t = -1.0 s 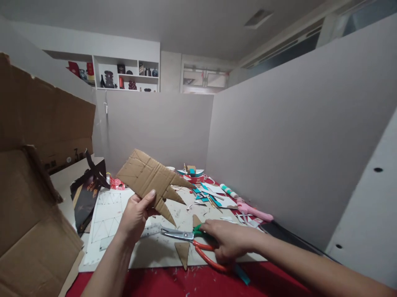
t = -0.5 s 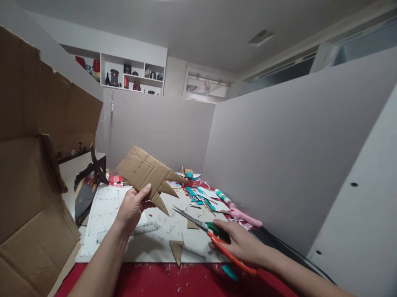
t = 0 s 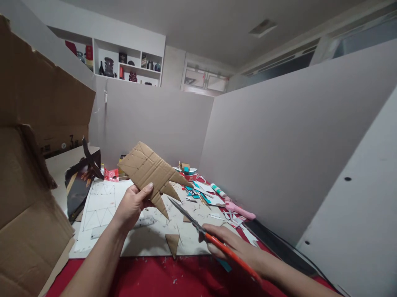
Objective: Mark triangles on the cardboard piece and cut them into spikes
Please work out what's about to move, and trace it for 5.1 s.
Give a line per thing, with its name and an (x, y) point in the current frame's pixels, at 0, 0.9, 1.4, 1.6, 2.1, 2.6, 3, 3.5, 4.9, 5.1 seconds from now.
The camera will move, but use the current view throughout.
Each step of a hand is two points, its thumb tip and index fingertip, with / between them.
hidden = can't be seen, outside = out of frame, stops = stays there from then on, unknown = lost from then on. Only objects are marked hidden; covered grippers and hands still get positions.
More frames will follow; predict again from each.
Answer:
spiked brown cardboard piece: (151, 172) (160, 178) (160, 179) (161, 179) (162, 178) (163, 179) (163, 178) (164, 181) (168, 182) (167, 185)
scissors with orange and green handles: (207, 234) (202, 235) (202, 236) (203, 237) (206, 240) (207, 242) (211, 244) (210, 245) (214, 253) (214, 253)
left hand: (155, 184)/(157, 185) (164, 189)/(165, 187) (164, 189)/(166, 188) (165, 190)/(167, 189) (165, 192)/(168, 189) (166, 193)/(169, 189) (165, 192)/(168, 188) (167, 193)/(169, 189) (169, 200)/(170, 203) (169, 202)/(172, 199)
right hand: (204, 247)/(206, 250) (201, 245)/(215, 250) (200, 245)/(212, 253) (201, 245)/(213, 255) (205, 246)/(219, 259) (211, 250)/(216, 264) (215, 250)/(222, 270) (210, 252)/(225, 264) (216, 261)/(231, 275) (217, 261)/(230, 277)

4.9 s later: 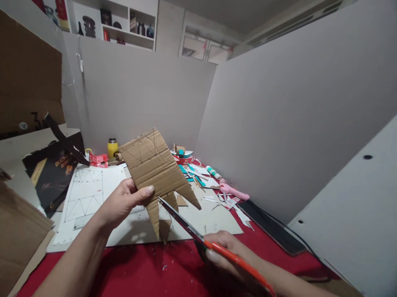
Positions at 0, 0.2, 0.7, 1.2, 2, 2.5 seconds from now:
spiked brown cardboard piece: (153, 167) (153, 171) (160, 178) (162, 177) (146, 167) (157, 183)
scissors with orange and green handles: (205, 243) (204, 242) (209, 251) (213, 254) (223, 253) (209, 212)
left hand: (155, 189)/(156, 191) (154, 190)/(159, 187) (157, 199)/(164, 196) (160, 201)/(165, 201) (148, 187)/(151, 183) (156, 193)/(155, 196)
right hand: (207, 254)/(222, 263) (207, 255)/(221, 265) (213, 263)/(230, 272) (216, 267)/(238, 281) (226, 267)/(219, 257) (217, 219)/(222, 211)

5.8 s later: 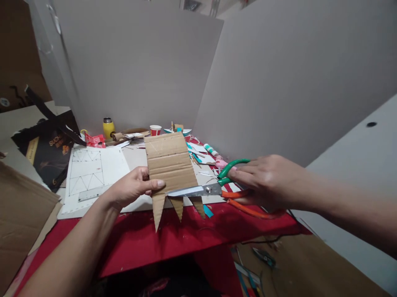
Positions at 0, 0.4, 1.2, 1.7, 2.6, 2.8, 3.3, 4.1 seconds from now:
spiked brown cardboard piece: (171, 170) (167, 163) (171, 168) (162, 180) (166, 141) (166, 149) (142, 144) (115, 130)
scissors with orange and green handles: (218, 190) (214, 189) (212, 153) (190, 162) (213, 150) (215, 149) (202, 160) (171, 188)
left hand: (167, 185)/(169, 184) (165, 179)/(166, 179) (170, 185)/(172, 176) (156, 161)/(159, 154) (164, 159)/(160, 164) (154, 156)/(152, 158) (165, 167)/(162, 170) (139, 157)/(141, 154)
right hand: (231, 194)/(241, 189) (225, 194)/(232, 190) (194, 164)/(198, 163) (174, 172)/(183, 168) (199, 151)/(200, 156) (197, 153)/(199, 157) (185, 166)/(187, 168) (171, 195)/(169, 203)

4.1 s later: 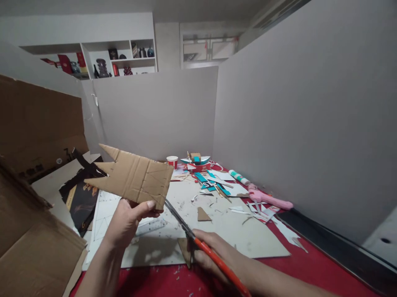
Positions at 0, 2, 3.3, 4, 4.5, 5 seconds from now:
spiked brown cardboard piece: (135, 177) (143, 177) (147, 180) stops
scissors with orange and green handles: (194, 240) hidden (196, 248) stops
left hand: (156, 202)/(158, 197) (161, 205)/(162, 204) (164, 206)/(164, 208) (160, 201)/(164, 208) (164, 203)/(167, 214) (163, 203)/(164, 211)

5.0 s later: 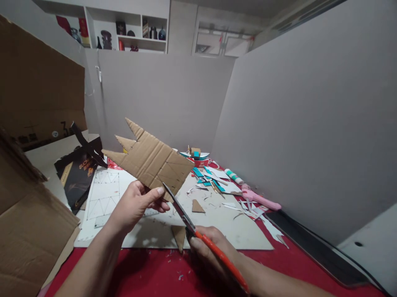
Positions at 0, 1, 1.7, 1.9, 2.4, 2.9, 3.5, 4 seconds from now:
spiked brown cardboard piece: (154, 162) (154, 164) (161, 168) (161, 166) (167, 170) (162, 168) (139, 161) (149, 162)
scissors with orange and green handles: (194, 233) (194, 230) (197, 229) (197, 229) (197, 228) (196, 226) (207, 224) (205, 224)
left hand: (167, 188)/(167, 197) (165, 185)/(165, 187) (170, 189)/(168, 196) (169, 189)/(170, 197) (173, 193)/(174, 203) (166, 186)/(168, 189) (142, 173)/(143, 167) (151, 178)/(150, 182)
right hand: (188, 238)/(194, 252) (190, 236)/(194, 250) (191, 235)/(195, 249) (192, 236)/(193, 248) (191, 234)/(196, 246) (194, 234)/(193, 248) (212, 233)/(211, 242) (209, 234)/(205, 243)

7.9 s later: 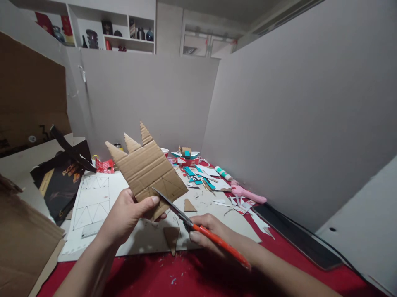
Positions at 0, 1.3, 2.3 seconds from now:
spiked brown cardboard piece: (150, 172) (156, 176) (160, 182)
left hand: (163, 197)/(161, 192) (163, 200)/(154, 212) (162, 199)/(160, 209)

